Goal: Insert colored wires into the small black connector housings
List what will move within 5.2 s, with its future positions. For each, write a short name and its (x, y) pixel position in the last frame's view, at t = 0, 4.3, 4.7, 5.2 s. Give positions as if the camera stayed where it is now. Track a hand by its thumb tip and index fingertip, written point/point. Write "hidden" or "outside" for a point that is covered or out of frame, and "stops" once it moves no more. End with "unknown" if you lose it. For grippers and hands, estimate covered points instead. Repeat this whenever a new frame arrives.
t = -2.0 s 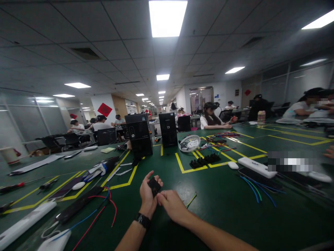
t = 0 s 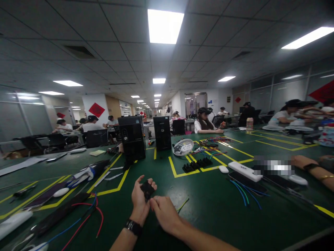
black connector housing: (148, 189) (132, 176) stops
black connector housing: hidden hidden (158, 184) (146, 188)
green-yellow wire: (183, 206) (92, 224) stops
left hand: (146, 181)/(143, 176) (167, 188)/(171, 192) (150, 179)/(156, 179) (139, 180)/(148, 178)

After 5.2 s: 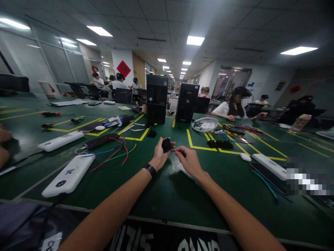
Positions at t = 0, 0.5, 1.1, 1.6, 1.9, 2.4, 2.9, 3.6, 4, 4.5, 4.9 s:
black connector housing: (166, 145) (167, 145) (171, 148) (173, 150) (172, 151) (171, 152) (168, 150) (169, 150) stops
left hand: (162, 137)/(170, 138) (166, 138)/(170, 138) (168, 139)/(172, 143) (172, 143)/(174, 145) (170, 141)/(173, 146) (171, 141)/(173, 146) (164, 139)/(170, 142) (163, 140)/(166, 141) (166, 139)/(166, 137) (166, 138)/(166, 137) (169, 139)/(168, 134)
right hand: (177, 152)/(175, 152) (176, 151)/(176, 152) (176, 156)/(175, 155) (178, 158)/(176, 159) (177, 158)/(175, 158) (178, 155)/(177, 156) (173, 158)/(171, 159) (173, 157)/(173, 157) (176, 157)/(173, 156) (177, 154)/(175, 154) (178, 155)/(177, 155)

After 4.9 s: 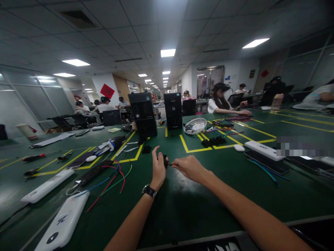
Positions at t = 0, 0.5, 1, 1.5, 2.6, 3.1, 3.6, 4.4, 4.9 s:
black connector housing: (165, 161) (164, 162) (169, 158) (164, 150) (154, 147) stops
black connector housing: hidden hidden hidden hidden hidden hidden hidden (207, 143) (194, 164)
blue wire: (173, 165) (171, 164) (176, 164) (178, 167) (171, 177) (182, 183) (123, 182) stops
green-yellow wire: hidden hidden hidden hidden hidden hidden hidden (249, 157) (226, 147)
left hand: (161, 152)/(160, 147) (155, 153)/(156, 151) (167, 148)/(169, 154) (168, 151)/(167, 150) (154, 152)/(157, 145) (147, 139)/(152, 131) (152, 143)/(155, 135) (211, 145)/(207, 142) (197, 170)/(195, 159)
right hand: (173, 166)/(173, 166) (174, 163)/(174, 162) (176, 165)/(175, 164) (178, 168)/(177, 167) (174, 175)/(172, 177) (170, 166)/(169, 169) (145, 165)/(148, 162) (254, 160)/(253, 161) (229, 149)/(225, 151)

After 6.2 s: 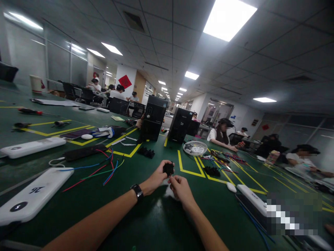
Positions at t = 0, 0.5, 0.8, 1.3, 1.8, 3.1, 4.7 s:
black connector housing: (169, 169) (170, 170) (170, 171) (171, 172) (163, 172) (161, 170) hidden
left hand: (168, 177)/(172, 164) (170, 176)/(175, 166) (170, 176)/(174, 166) (173, 176)/(176, 165) (166, 161)/(173, 164) (158, 161)/(157, 160) unknown
right hand: (170, 176)/(169, 183) (170, 176)/(169, 184) (171, 177)/(171, 186) (171, 177)/(172, 188) (169, 180)/(168, 189) (164, 183)/(160, 190) (169, 180)/(167, 182)

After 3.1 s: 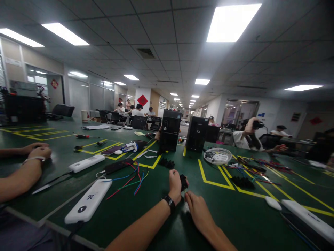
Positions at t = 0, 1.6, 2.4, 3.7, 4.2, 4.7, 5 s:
black connector housing: (183, 182) hidden (188, 191) (179, 168) stops
black connector housing: hidden hidden hidden hidden hidden (237, 181) (226, 182)
green-yellow wire: hidden (189, 184) (195, 183) (182, 157) (142, 169) stops
right hand: (187, 195)/(184, 203) (191, 192)/(189, 194) (192, 188)/(194, 186) (180, 159)/(180, 160) (161, 165)/(159, 164) (236, 186)/(234, 180) (224, 184)/(225, 180)

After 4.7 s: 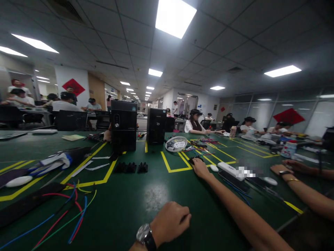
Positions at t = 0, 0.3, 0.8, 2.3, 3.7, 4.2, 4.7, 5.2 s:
black connector housing: (194, 160) (186, 164) (164, 183) (155, 182) (156, 183) (157, 186) (159, 188) (159, 188)
red wire: hidden hidden hidden (186, 178) (161, 198) (160, 200) stops
left hand: (188, 215)/(185, 223) (175, 193)/(177, 193) (159, 176)/(160, 176) (149, 174)/(154, 175) (156, 177)/(160, 175) (160, 182)/(162, 180) (161, 182)/(164, 181) (160, 182)/(162, 178)
right hand: (193, 165)/(191, 160) (185, 167)/(185, 162) (166, 189)/(164, 172) (186, 176)/(184, 176) (159, 192)/(161, 198) (160, 196)/(160, 204) (160, 198)/(161, 205) (160, 196)/(161, 202)

